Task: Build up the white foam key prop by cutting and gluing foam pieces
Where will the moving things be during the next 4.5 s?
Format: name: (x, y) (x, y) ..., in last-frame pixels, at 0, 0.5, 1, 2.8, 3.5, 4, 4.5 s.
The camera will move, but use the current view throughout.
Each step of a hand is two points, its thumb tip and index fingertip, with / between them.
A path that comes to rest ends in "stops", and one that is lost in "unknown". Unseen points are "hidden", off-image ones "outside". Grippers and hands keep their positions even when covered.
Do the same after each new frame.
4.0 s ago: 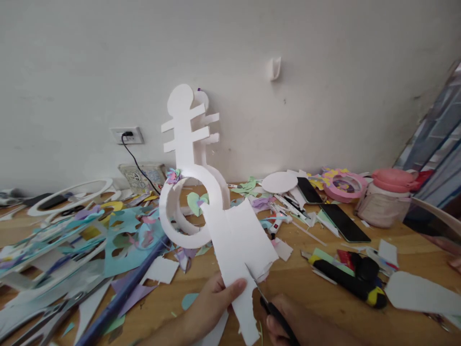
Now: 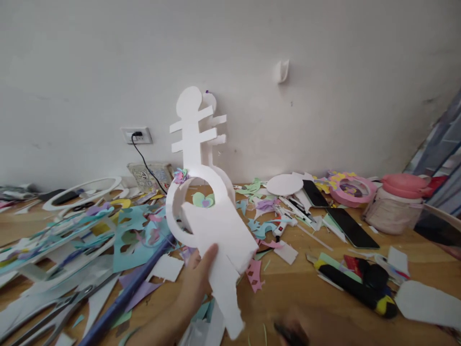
black-handled scissors: (282, 330) (291, 271) (292, 272) (273, 268) (287, 263) (290, 255) (289, 259)
wide white foam piece: (257, 265) (265, 278) (269, 286) (260, 286) (281, 294) (271, 296) (256, 261)
long white foam strip: hidden hidden hidden (251, 286) (247, 290) (242, 285) (234, 280)
right hand: (282, 332)/(299, 342) (274, 287)/(266, 267) (276, 289)/(258, 268) (265, 279)/(251, 267) (275, 278)/(267, 274) (290, 260)/(275, 259) (269, 266)/(270, 265)

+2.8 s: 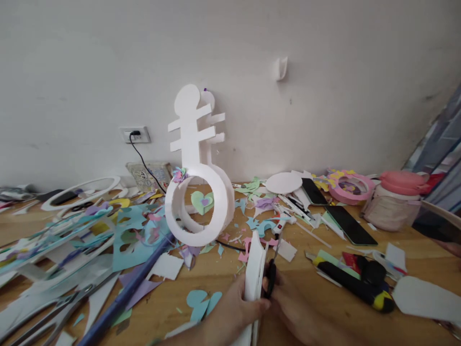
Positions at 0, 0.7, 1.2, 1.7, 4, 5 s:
black-handled scissors: (272, 266) (286, 261) (289, 253) (288, 256) (311, 292) (311, 292)
wide white foam piece: (259, 284) (280, 291) (270, 294) (256, 259) (257, 315) (272, 302)
long white foam strip: (251, 284) (247, 288) (242, 284) (234, 278) (234, 278) (222, 250)
black and yellow utility knife: (352, 282) (352, 282) (352, 282) (352, 282) (333, 273) (330, 268)
left hand: (272, 302)/(267, 285) (264, 282)/(263, 286) (256, 272)/(253, 278) (252, 272)/(250, 262) (250, 328)/(253, 329) (264, 334)/(266, 293)
right hand: (264, 277)/(250, 265) (274, 276)/(266, 272) (289, 257)/(275, 256) (268, 264)/(269, 263) (334, 284)/(321, 274) (333, 275)/(327, 262)

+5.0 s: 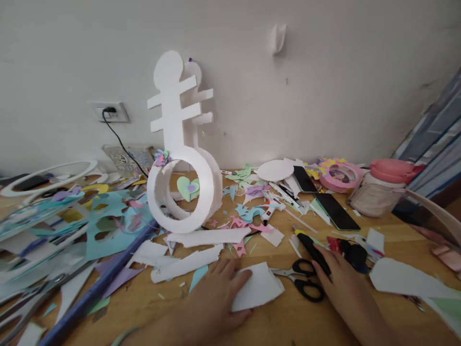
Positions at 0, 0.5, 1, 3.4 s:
wide white foam piece: (257, 285) (257, 294) hidden (240, 256)
left hand: (247, 315)/(251, 277) (247, 331)/(246, 279) unknown
right hand: (317, 259)/(312, 246) (309, 269)/(303, 258) (296, 279)/(294, 292) unknown

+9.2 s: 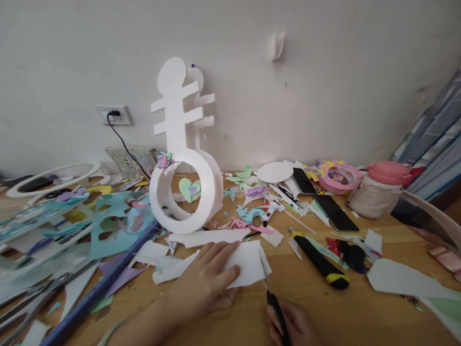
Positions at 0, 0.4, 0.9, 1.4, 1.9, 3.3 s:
black-handled scissors: (271, 297) (273, 295) (273, 293) (272, 296) (271, 296) (276, 285)
wide white foam piece: (245, 264) (245, 266) (240, 265) (238, 259) (239, 260) (239, 253)
left hand: (228, 277)/(236, 274) (230, 279)/(237, 275) (222, 283)/(230, 272) (222, 278)/(228, 264) (221, 280)/(227, 265) (235, 274)/(237, 259)
right hand: (263, 300)/(272, 326) (272, 297)/(273, 328) (273, 295)/(273, 327) (267, 298)/(273, 326) (270, 295)/(274, 332) (273, 292)/(273, 315)

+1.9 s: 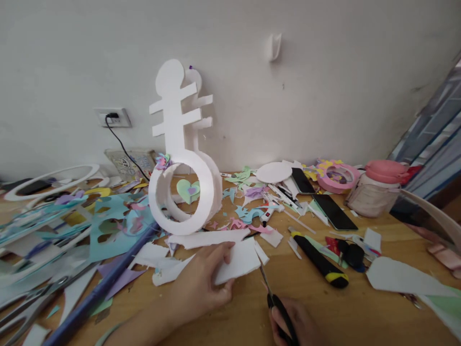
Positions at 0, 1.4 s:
black-handled scissors: (271, 296) (276, 286)
left hand: (221, 281)/(227, 266) (235, 275)/(237, 259)
right hand: (270, 295)/(274, 332) (273, 292)/(273, 315)

